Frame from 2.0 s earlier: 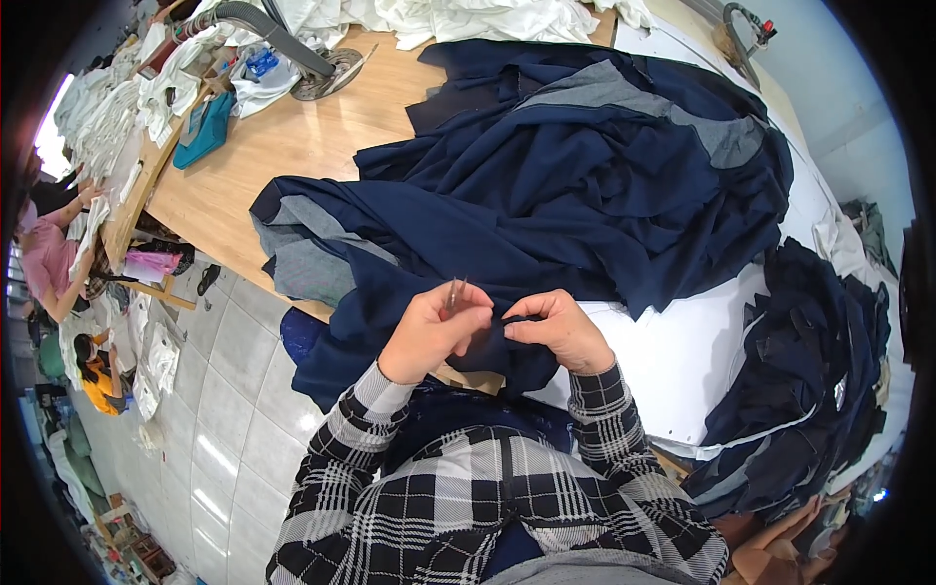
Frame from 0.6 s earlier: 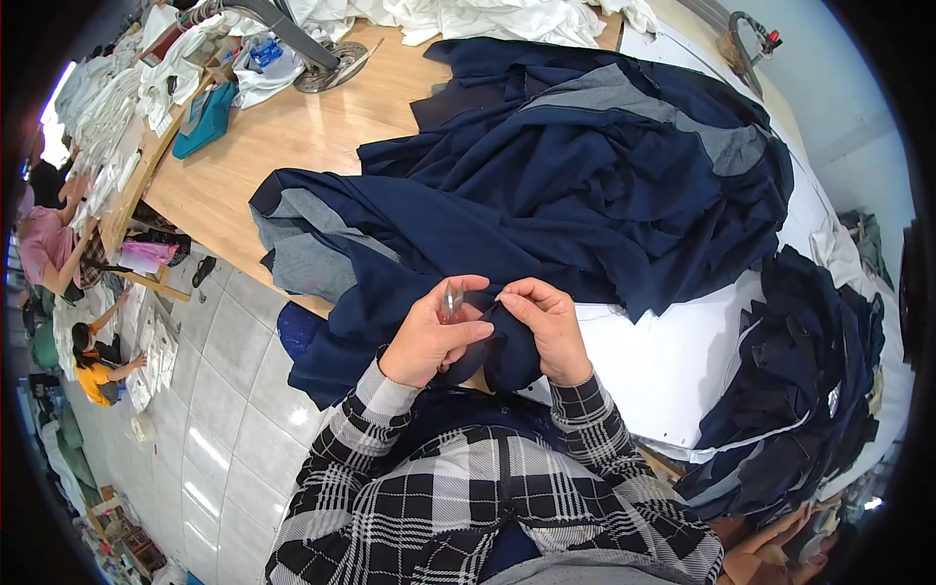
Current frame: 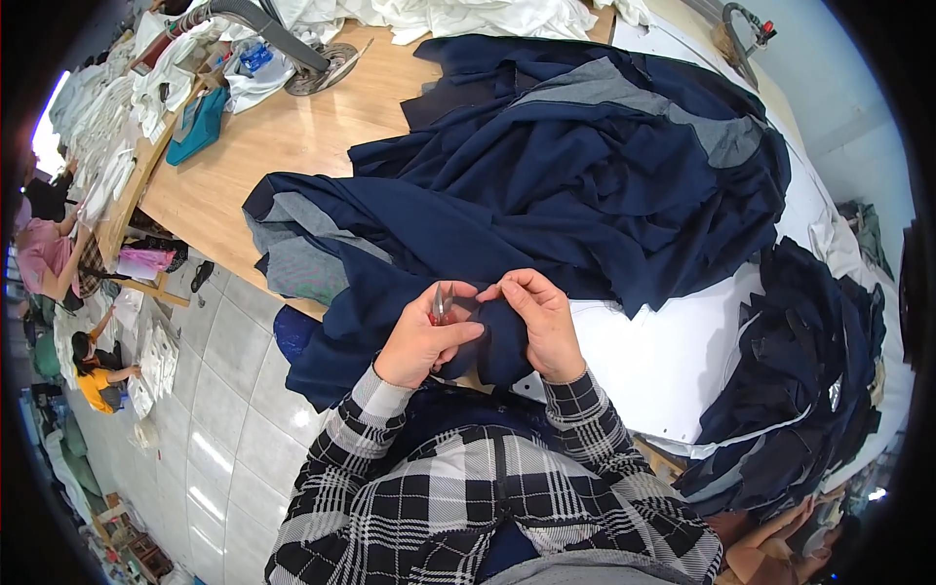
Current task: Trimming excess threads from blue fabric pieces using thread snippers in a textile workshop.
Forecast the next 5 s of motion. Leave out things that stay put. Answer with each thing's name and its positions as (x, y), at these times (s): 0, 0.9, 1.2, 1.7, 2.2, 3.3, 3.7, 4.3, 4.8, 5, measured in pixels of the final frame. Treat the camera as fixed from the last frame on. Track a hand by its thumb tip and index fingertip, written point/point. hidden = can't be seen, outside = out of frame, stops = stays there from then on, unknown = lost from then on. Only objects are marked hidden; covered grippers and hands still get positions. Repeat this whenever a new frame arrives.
metal thread snippers: (440, 306) (472, 330) (472, 332) (439, 312) (449, 352) (505, 345) (329, 447) (270, 358) (239, 293) (372, 301)
navy garment with gray lining: (418, 260) (416, 263) (415, 262) (412, 261) (419, 263) (426, 267) (428, 272) (412, 273) (452, 266) (463, 266)
left hand: (480, 330)/(472, 292) (479, 351)/(464, 320) (479, 351)/(470, 323) (476, 329)/(474, 314) (474, 335)/(479, 321) (509, 331)/(517, 314) (364, 458)/(375, 451) (418, 421)/(431, 393) (273, 291)/(270, 268) (411, 308)/(409, 263)
right hand: (509, 282)/(498, 283) (494, 302)/(485, 302) (495, 303)/(485, 303) (566, 329)/(557, 328) (514, 315)/(511, 306) (522, 308)/(536, 300) (520, 362)/(513, 349) (528, 358)/(517, 333) (653, 274)/(651, 262) (653, 283)/(647, 273)

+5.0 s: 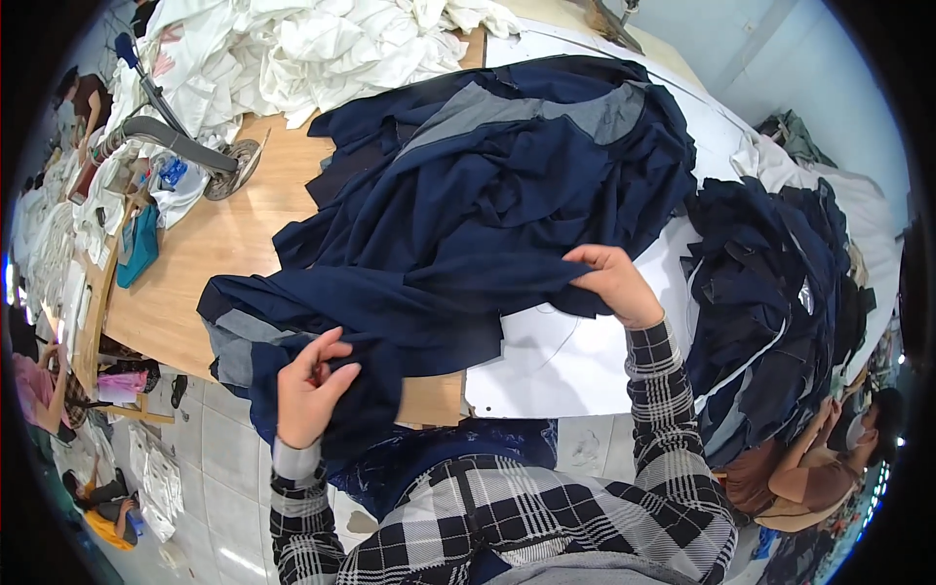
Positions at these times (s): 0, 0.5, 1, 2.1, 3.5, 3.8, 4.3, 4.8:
metal thread snippers: (317, 371) (393, 337) (377, 358) (302, 394) (299, 375) (314, 378) (361, 385) (308, 375)
navy garment with gray lining: (388, 319) (363, 333) (325, 332) (301, 341) (376, 359) (366, 370) (377, 365) (377, 355)
left hand: (352, 369)/(339, 330) (430, 339)/(429, 336) (398, 346)/(390, 336) (333, 393)/(340, 390) (321, 366)/(325, 364) (336, 374)/(340, 368) (384, 381)/(382, 364) (334, 371)/(337, 370)
right hand: (566, 274)/(557, 268) (493, 319)/(495, 333) (436, 346)/(433, 349) (359, 368)/(329, 375) (352, 347)/(328, 305) (367, 383)/(358, 370) (396, 374)/(392, 362) (387, 336)/(381, 329)

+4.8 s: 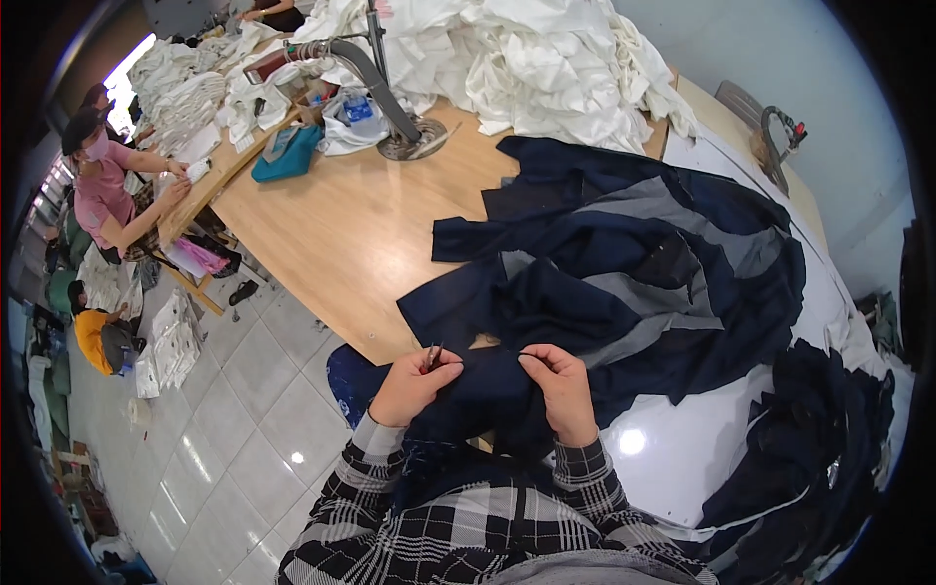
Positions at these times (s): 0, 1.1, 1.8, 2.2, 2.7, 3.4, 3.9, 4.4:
metal thread snippers: (431, 358) (476, 356) (452, 358) (470, 395) (451, 374) (510, 378) stops
navy garment with gray lining: (505, 373) (516, 369) (512, 370) (517, 369) (512, 372) (524, 369) stops
left hand: (458, 367)/(459, 367) (502, 366)/(501, 371) (482, 362)/(483, 365) (497, 399)/(496, 391) (484, 378)/(482, 371) (519, 386)/(513, 386) (516, 381)/(516, 379) (512, 383)/(515, 378)
right hand: (523, 361)/(519, 353) (529, 373)/(526, 353) (527, 374)/(525, 354) (543, 375)/(544, 380) (529, 381)/(529, 372) (542, 363)/(538, 348) stops

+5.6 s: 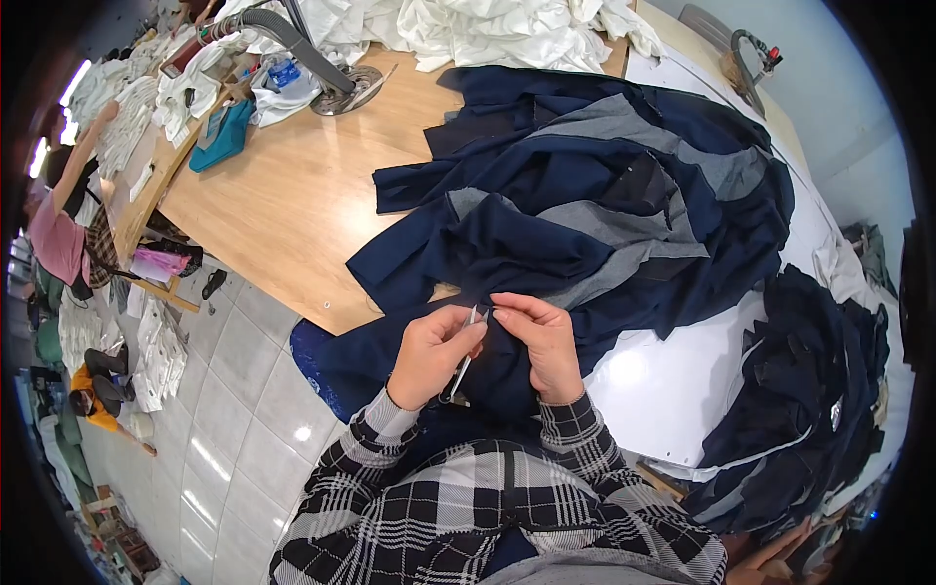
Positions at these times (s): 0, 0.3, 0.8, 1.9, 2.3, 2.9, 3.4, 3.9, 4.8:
metal thread snippers: (472, 323) (470, 320) (472, 328) (457, 311) (457, 312) (450, 299) (481, 334) (484, 337) (317, 330)
left hand: (480, 325)/(483, 325) (481, 328)/(482, 324) (484, 336)/(464, 323) (480, 314)/(476, 329) (483, 313)/(476, 328) (473, 311)/(468, 293) (489, 350)/(470, 329) (491, 348)/(472, 330) (346, 320)/(342, 301)
right hand: (503, 313)/(496, 294) (497, 318)/(502, 278) (496, 318)/(504, 275) (500, 339)/(497, 307) (502, 340)/(502, 311) (506, 338)/(494, 328) (506, 340)/(495, 314) (504, 349)/(490, 317) (500, 346)/(498, 293)

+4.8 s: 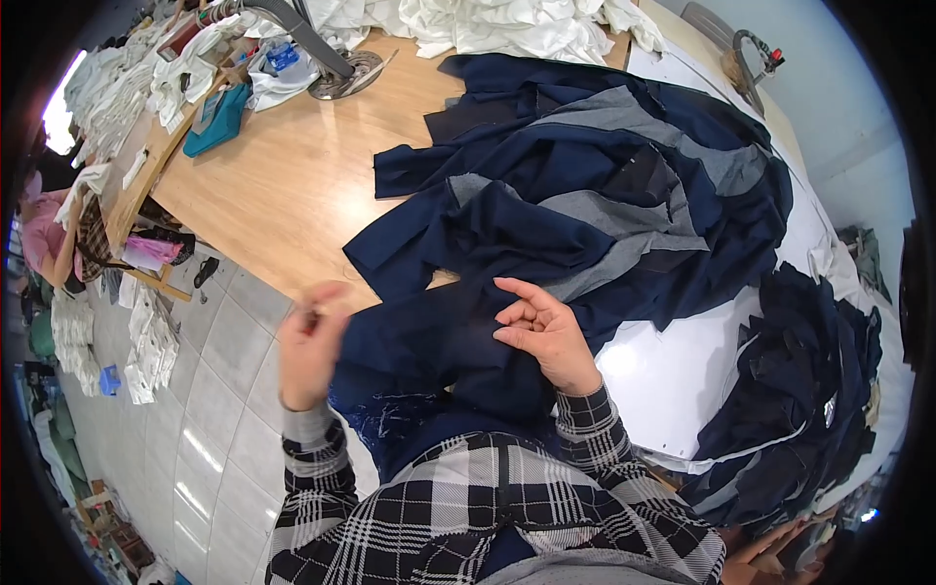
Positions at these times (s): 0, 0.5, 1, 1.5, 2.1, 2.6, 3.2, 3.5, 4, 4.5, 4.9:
metal thread snippers: (312, 319) (471, 330) (489, 348) (478, 330) (471, 311) (479, 292) (524, 336) stops
navy garment with gray lining: (475, 322) (498, 321) (508, 332) stops
left hand: (341, 308)/(338, 288) (498, 352)/(493, 347) (524, 361)/(515, 358) (512, 346)/(505, 341) (504, 326)/(498, 323) (491, 313)/(486, 285) (524, 357)/(523, 322) stops
right hand: (500, 335)/(498, 281) (525, 333)/(525, 290) (528, 349)/(532, 321) (537, 337)/(531, 313) (523, 344)/(522, 305) (540, 328)/(556, 278) (545, 326)/(573, 270) stops

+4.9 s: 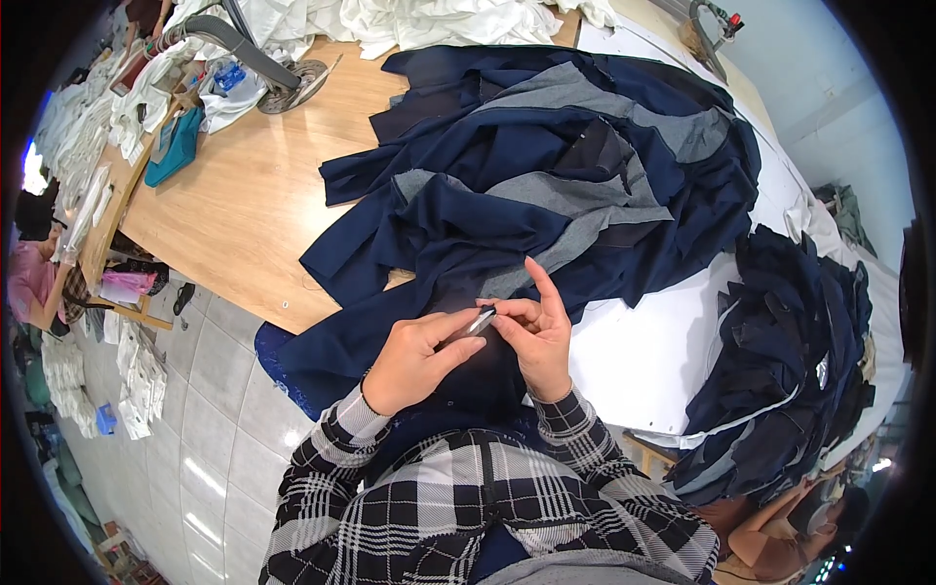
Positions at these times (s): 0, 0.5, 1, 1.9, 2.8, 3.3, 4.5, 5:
metal thread snippers: (475, 325) (477, 323) (455, 305) (468, 325) (482, 331) (484, 329) (459, 303) (448, 304)
left hand: (478, 344)/(479, 313) (476, 342)/(477, 316) (481, 328)/(481, 315) (479, 344)/(468, 309) (492, 346)/(472, 319) (496, 343)/(475, 319) (481, 320)/(484, 314) (467, 310)/(469, 298)
right hand: (497, 320)/(526, 259) (498, 321)/(532, 258) (498, 332)/(519, 266) (512, 322)/(533, 267) (510, 325)/(532, 269) (509, 325)/(532, 268) (494, 333)/(490, 297) (509, 323)/(503, 312)

